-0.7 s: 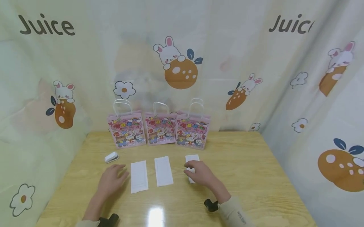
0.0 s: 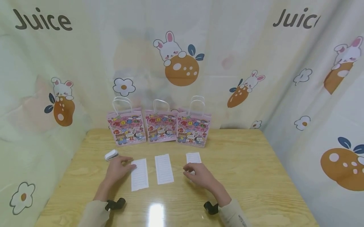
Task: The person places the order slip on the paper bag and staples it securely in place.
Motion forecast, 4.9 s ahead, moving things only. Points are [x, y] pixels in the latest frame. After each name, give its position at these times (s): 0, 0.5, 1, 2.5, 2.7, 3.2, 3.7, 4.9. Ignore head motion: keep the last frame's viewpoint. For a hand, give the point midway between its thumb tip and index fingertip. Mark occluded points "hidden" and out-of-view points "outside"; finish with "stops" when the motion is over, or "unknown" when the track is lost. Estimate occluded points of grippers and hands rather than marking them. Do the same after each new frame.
white order slip: [139, 175] [139, 175] [138, 177] [135, 161] [133, 153] [128, 135] [126, 129] [127, 129]
left hand: [142, 161] [143, 162] [142, 163] [137, 147] [135, 143] [128, 127] [126, 119] [128, 117]
right hand: [189, 170] [188, 171] [187, 172] [175, 169] [173, 167] [162, 138] [142, 110] [139, 114]

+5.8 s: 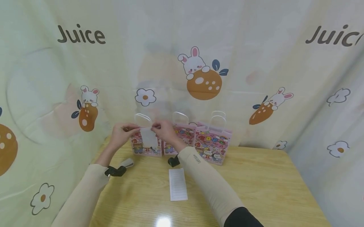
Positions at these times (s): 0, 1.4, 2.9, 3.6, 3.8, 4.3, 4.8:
white mini stapler: [127, 163] [127, 165] [126, 152] [138, 140] [142, 139] [144, 141] [144, 143]
white order slip: [149, 138] [148, 142] [147, 153] stops
pink cartoon paper bag: [146, 140] [144, 146] [146, 159] stops
left hand: [147, 129] [136, 161] [135, 152] [146, 139] [150, 138] [153, 141] [153, 143]
right hand: [158, 128] [158, 131] [159, 141] stops

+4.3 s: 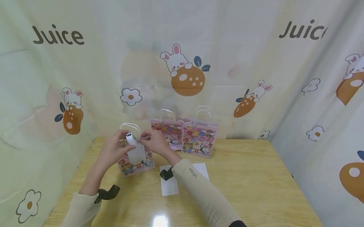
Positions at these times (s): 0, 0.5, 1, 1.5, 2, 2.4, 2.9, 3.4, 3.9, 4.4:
white mini stapler: [131, 139] [131, 141] [131, 141] [131, 144] [131, 143] [116, 146] [115, 172] [123, 182] [127, 184] [130, 183]
white order slip: [136, 153] [135, 154] [135, 154] [134, 156] [134, 157] [135, 150] [133, 140] [129, 132] [133, 136] [133, 136]
pink cartoon paper bag: [135, 157] [135, 157] [135, 158] [135, 159] [135, 159] [136, 156] [132, 146] [128, 139] [132, 142] [132, 141]
left hand: [141, 139] [141, 141] [142, 141] [142, 144] [142, 142] [128, 145] [124, 168] [132, 175] [137, 177] [139, 177]
right hand: [147, 139] [145, 141] [141, 145] [140, 148] [140, 146] [145, 142] [141, 130] [138, 123] [141, 128] [141, 120]

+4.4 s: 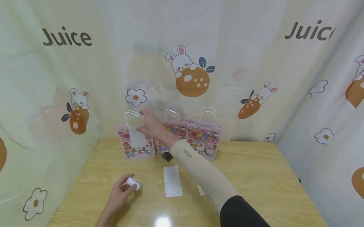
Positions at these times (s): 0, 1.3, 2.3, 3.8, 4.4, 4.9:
white mini stapler: [134, 183] [123, 179] [121, 181] stops
left hand: [143, 178] [134, 175] [133, 177] [165, 184] [169, 182] [168, 177]
right hand: [145, 121] [180, 162] [182, 166] [182, 167] [183, 163] [184, 160]

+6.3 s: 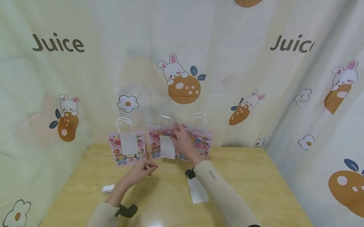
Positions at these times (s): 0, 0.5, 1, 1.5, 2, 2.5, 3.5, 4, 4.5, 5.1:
white order slip: [167, 147] [170, 142] [166, 151] [165, 156] stops
pink cartoon paper bag: [164, 143] [165, 144] [165, 154] [165, 159] stops
left hand: [164, 166] [162, 167] [157, 152] [166, 143] [167, 144] [169, 145] [153, 141] [122, 169] [121, 179] [122, 182]
right hand: [178, 135] [179, 135] [178, 142] [179, 147] stops

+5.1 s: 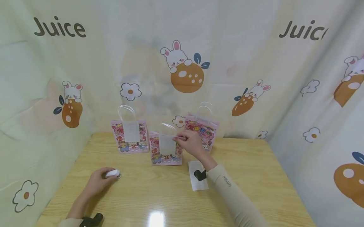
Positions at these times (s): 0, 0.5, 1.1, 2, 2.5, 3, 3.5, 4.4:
white mini stapler: [113, 174] [114, 168] [132, 148] [160, 137] [166, 136] stops
white order slip: [167, 145] [167, 145] [167, 146] [168, 147] [167, 148] [167, 149] [167, 150] [165, 152]
left hand: [125, 171] [125, 165] [141, 146] [170, 136] [176, 135] [176, 140] stops
right hand: [181, 138] [181, 138] [181, 139] [181, 140] [180, 138] [179, 139] [173, 142] [174, 143]

